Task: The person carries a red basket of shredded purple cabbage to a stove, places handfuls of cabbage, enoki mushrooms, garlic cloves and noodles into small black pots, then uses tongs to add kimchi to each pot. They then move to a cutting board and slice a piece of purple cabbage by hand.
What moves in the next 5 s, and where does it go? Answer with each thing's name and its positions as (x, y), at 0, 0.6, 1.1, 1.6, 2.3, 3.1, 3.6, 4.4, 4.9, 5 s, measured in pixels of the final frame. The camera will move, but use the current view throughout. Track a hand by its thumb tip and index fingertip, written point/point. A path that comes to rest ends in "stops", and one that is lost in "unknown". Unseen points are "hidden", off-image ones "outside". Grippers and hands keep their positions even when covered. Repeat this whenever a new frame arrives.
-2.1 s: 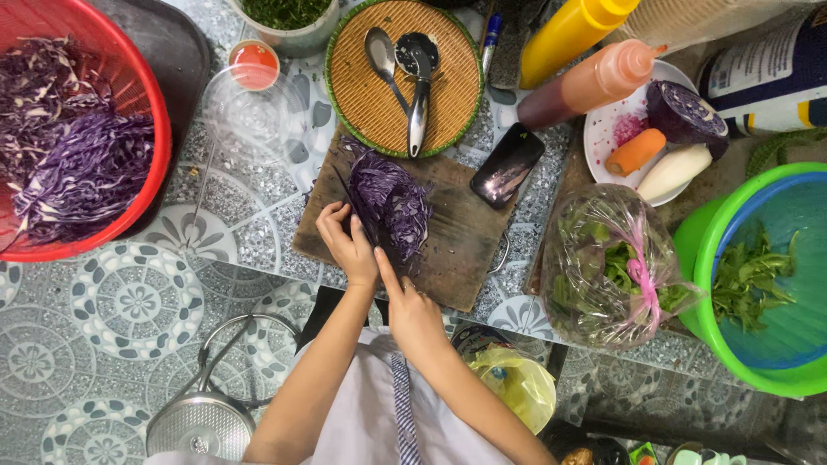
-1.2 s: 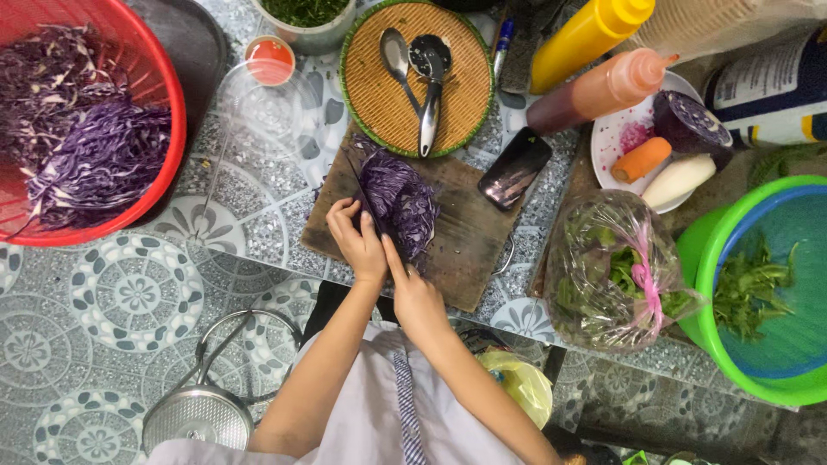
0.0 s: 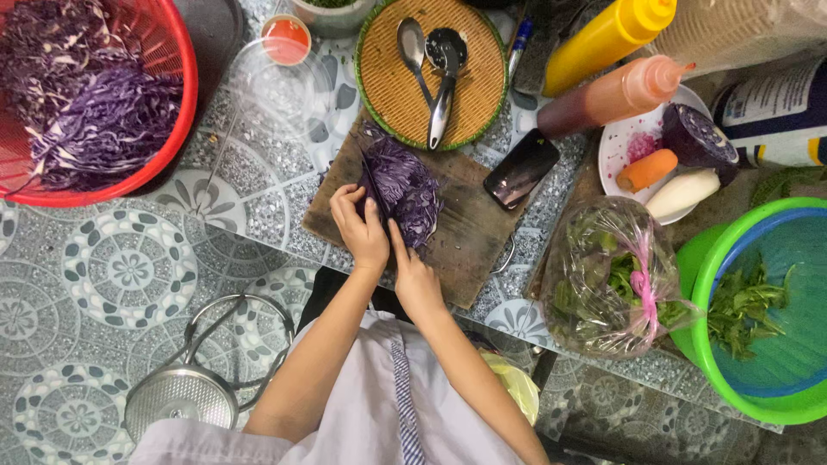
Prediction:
dark-bladed kitchen knife: (382, 207) (400, 257) (395, 249) (391, 243) (379, 211) (387, 225) (397, 227) (389, 240) (380, 222) (377, 214)
right hand: (399, 261)/(390, 210) (426, 314)/(420, 267) (416, 310)/(413, 266) (413, 316)/(407, 264) (398, 282)/(392, 233) (407, 289)/(400, 235) (418, 289)/(417, 241) (408, 310)/(405, 259) (403, 293)/(392, 240) (398, 279)/(389, 230)

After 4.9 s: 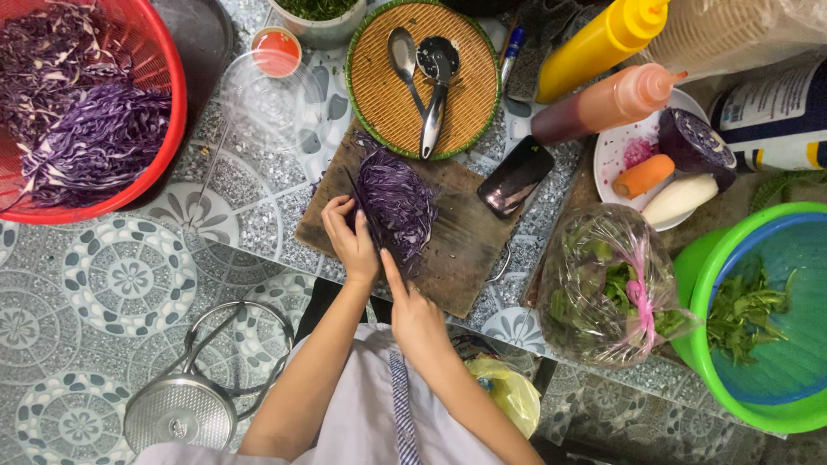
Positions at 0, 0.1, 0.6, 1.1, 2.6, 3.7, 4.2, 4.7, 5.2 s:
dark-bladed kitchen knife: (375, 230) (372, 222) (383, 248) (380, 254) (376, 248) (367, 214) (368, 209) (366, 204) (371, 215)
right hand: (399, 301)/(388, 249) (395, 287)/(384, 238) (401, 312)/(398, 266) (401, 323)/(397, 274) (400, 315)/(391, 267) (392, 284)/(380, 236) (390, 274)/(375, 224) (387, 268)/(372, 214) (390, 275)/(375, 220)

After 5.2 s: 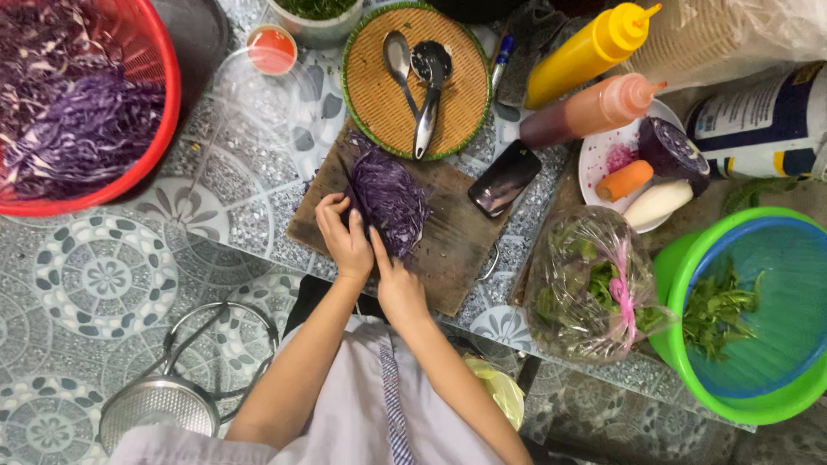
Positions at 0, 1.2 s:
dark-bladed kitchen knife: (366, 213) (395, 247)
right hand: (384, 273)/(370, 218) (409, 307)/(412, 258)

